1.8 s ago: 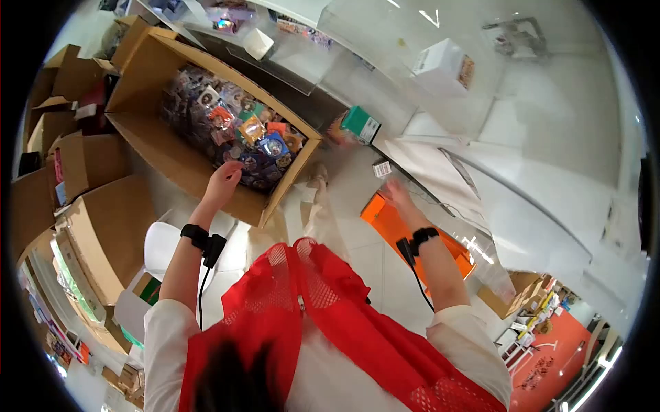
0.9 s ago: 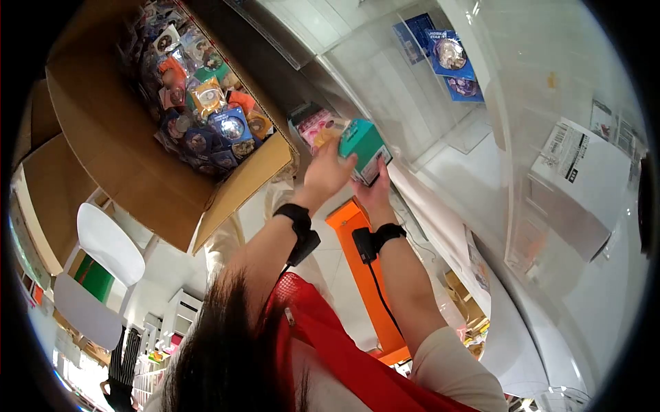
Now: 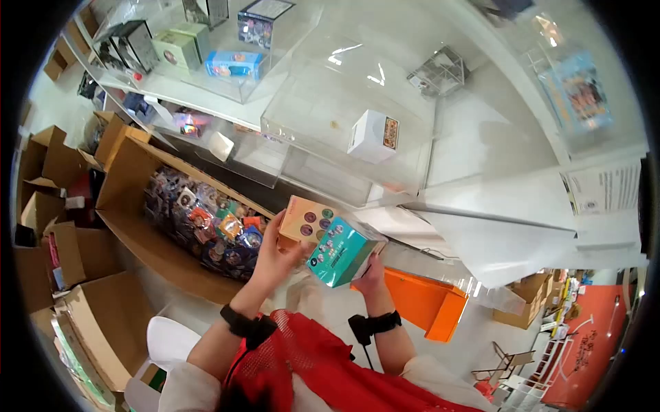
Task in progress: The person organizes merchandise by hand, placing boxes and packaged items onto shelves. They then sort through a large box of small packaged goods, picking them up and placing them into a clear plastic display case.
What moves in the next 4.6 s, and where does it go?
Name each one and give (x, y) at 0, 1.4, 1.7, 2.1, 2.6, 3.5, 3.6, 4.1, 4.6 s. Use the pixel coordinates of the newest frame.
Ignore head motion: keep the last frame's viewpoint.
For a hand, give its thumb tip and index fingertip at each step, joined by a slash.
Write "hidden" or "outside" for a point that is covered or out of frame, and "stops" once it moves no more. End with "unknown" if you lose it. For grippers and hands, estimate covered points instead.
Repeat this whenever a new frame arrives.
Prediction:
green and white box: (343, 252) (413, 107) stops
yellow-orange badge box: (307, 221) (350, 124) stops
pink box: (304, 217) (304, 217) (304, 217) (301, 218) (313, 190) (256, 157) stops
maroon illustrated box: hidden hidden hidden hidden (272, 195) (297, 214) (297, 214) (313, 220) (354, 125)
left hand: (307, 243)/(288, 213) (332, 126)/(340, 114) (272, 156)/(274, 137) (238, 244)/(236, 230) (252, 200)/(248, 189) (216, 242)/(208, 231) (215, 246)/(206, 236) (226, 236)/(218, 226) (213, 245)/(205, 230)
right hand: (372, 250)/(351, 237) (348, 230)/(336, 219) (318, 233)/(319, 210) (300, 230)/(309, 208) (305, 202)/(320, 177) (303, 226)/(305, 203) (300, 227)/(303, 202) (315, 230)/(329, 204) (351, 170)/(396, 122)

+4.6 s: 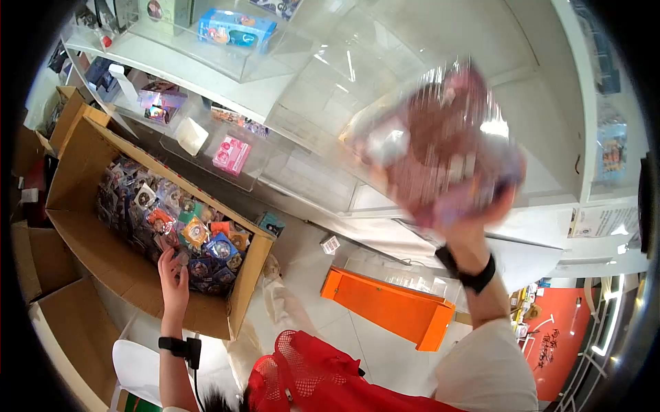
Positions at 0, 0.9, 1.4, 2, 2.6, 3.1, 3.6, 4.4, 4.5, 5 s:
maroon illustrated box: (438, 144) (391, 87) (426, 94) stops
teal character box: (271, 224) (271, 224) (271, 224) (265, 224) (315, 247) (463, 72) (380, 39) hidden hidden hidden
left hand: (184, 270)/(173, 250) (196, 286)/(188, 271) (189, 290)/(184, 277) (203, 285)/(200, 271) (202, 274)/(202, 257) (147, 315)/(139, 289) (155, 332)/(148, 314) (195, 268)/(198, 258) (184, 266)/(185, 259) (173, 270)/(171, 263)
right hand: (441, 205)/(508, 159) (389, 73)/(395, 62) (323, 277)/(313, 269) (268, 238)/(277, 216) (328, 253)/(321, 254) (467, 160)/(545, 99) (384, 50)/(414, 14) (319, 252)/(313, 246) (305, 266)/(302, 261) (256, 234)/(267, 217)

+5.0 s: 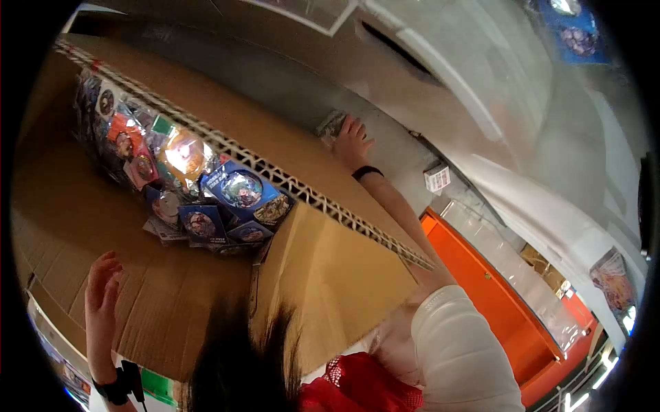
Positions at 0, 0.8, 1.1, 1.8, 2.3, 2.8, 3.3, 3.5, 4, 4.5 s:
large cardboard box of badges: (196, 211) (196, 211) (196, 211) (196, 211) (196, 211) (101, 170) (159, 176) (154, 168) (144, 177) (135, 186)
clear acrylic tray: (533, 57) (533, 57) (533, 57) (533, 57) (533, 57) (533, 57) (529, 43) (521, 81) (510, 98) (510, 98)

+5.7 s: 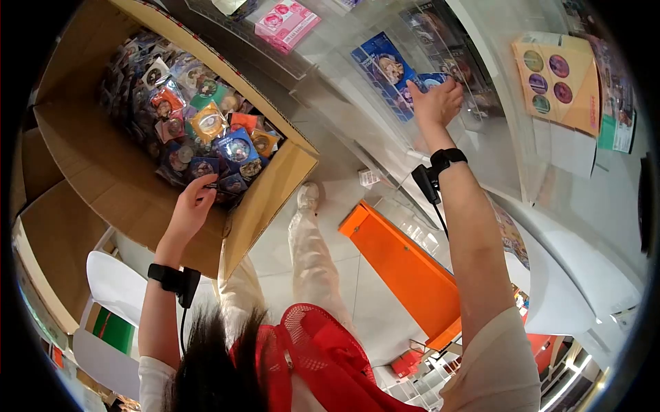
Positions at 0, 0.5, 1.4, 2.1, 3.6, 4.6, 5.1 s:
blue badge packet: (431, 84) (338, 109) (136, 216) hidden hidden hidden hidden
blue badge packet: (390, 70) (390, 70) (390, 70) (380, 61) (142, 132) hidden hidden
blue badge packet: hidden hidden (361, 99) hidden (376, 76) (370, 84) (160, 119)
left hand: (214, 191)/(216, 177) (214, 199)/(216, 185) (113, 221)/(122, 216) (195, 157)/(200, 149) (139, 188)/(151, 189) (189, 142)/(203, 132) (141, 142)/(150, 135)
right hand: (415, 84)/(451, 80) (426, 102)/(433, 103) (288, 207)/(290, 190) (368, 70)/(391, 41) (384, 65)/(374, 63) (395, 91)/(386, 99) (377, 53)/(399, 49)

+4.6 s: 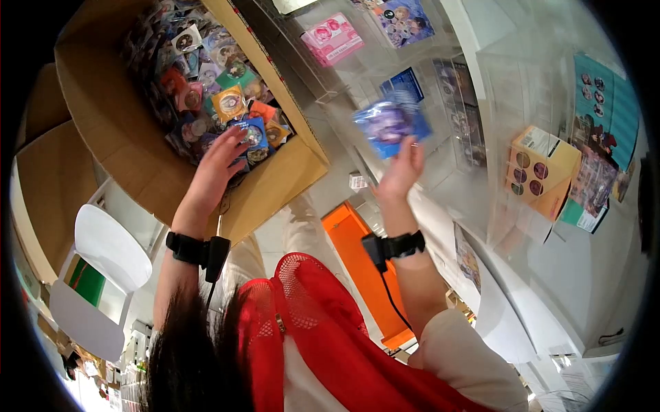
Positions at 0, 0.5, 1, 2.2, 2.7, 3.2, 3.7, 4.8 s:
blue badge packet: (392, 124) (199, 103) (172, 87) hidden hidden hidden hidden hidden
blue badge packet: (402, 85) (400, 91) (427, 81) (179, 68) stops
bunch of dark badge packets: (454, 80) (454, 80) hidden (480, 73) (472, 67) (491, 87) (471, 78) (324, 108)
left hand: (231, 138)/(241, 127) (182, 125)/(186, 116) (173, 154)/(171, 146) (176, 160)/(174, 152) unknown
right hand: (411, 138)/(401, 140) (404, 92)/(424, 92) (424, 83)/(424, 91) (455, 67)/(495, 75) (452, 62)/(491, 77) (479, 78)/(508, 103) (469, 85)/(509, 110) (304, 129)/(336, 108)

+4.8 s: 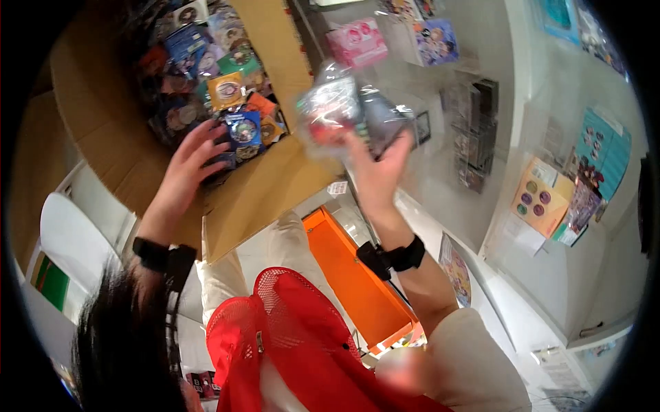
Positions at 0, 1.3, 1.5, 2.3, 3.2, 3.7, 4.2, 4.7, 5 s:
bunch of dark badge packets: (353, 113) (168, 60) stops
grey badge packet: (421, 128) (421, 128) (421, 128) (367, 104) (187, 103) stops
stack of dark badge packets: (481, 103) (481, 103) (481, 103) (481, 103) (483, 96) (482, 92) (469, 116) (227, 164) (184, 162)
left hand: (207, 139)/(214, 122) (162, 179)/(169, 173) (166, 177)/(172, 171) (250, 136)/(251, 121) (187, 162)/(181, 151) (172, 170)/(171, 160) (174, 166)/(176, 152) (198, 169)/(202, 156) (174, 172)/(175, 158)
right hand: (350, 135)/(385, 118) (250, 167)/(257, 150) (390, 136)/(401, 128) (390, 116)/(394, 111) (483, 97)/(503, 116) (469, 94)/(500, 105) (484, 127)/(471, 117) (249, 145)/(240, 145) (262, 131)/(262, 128)

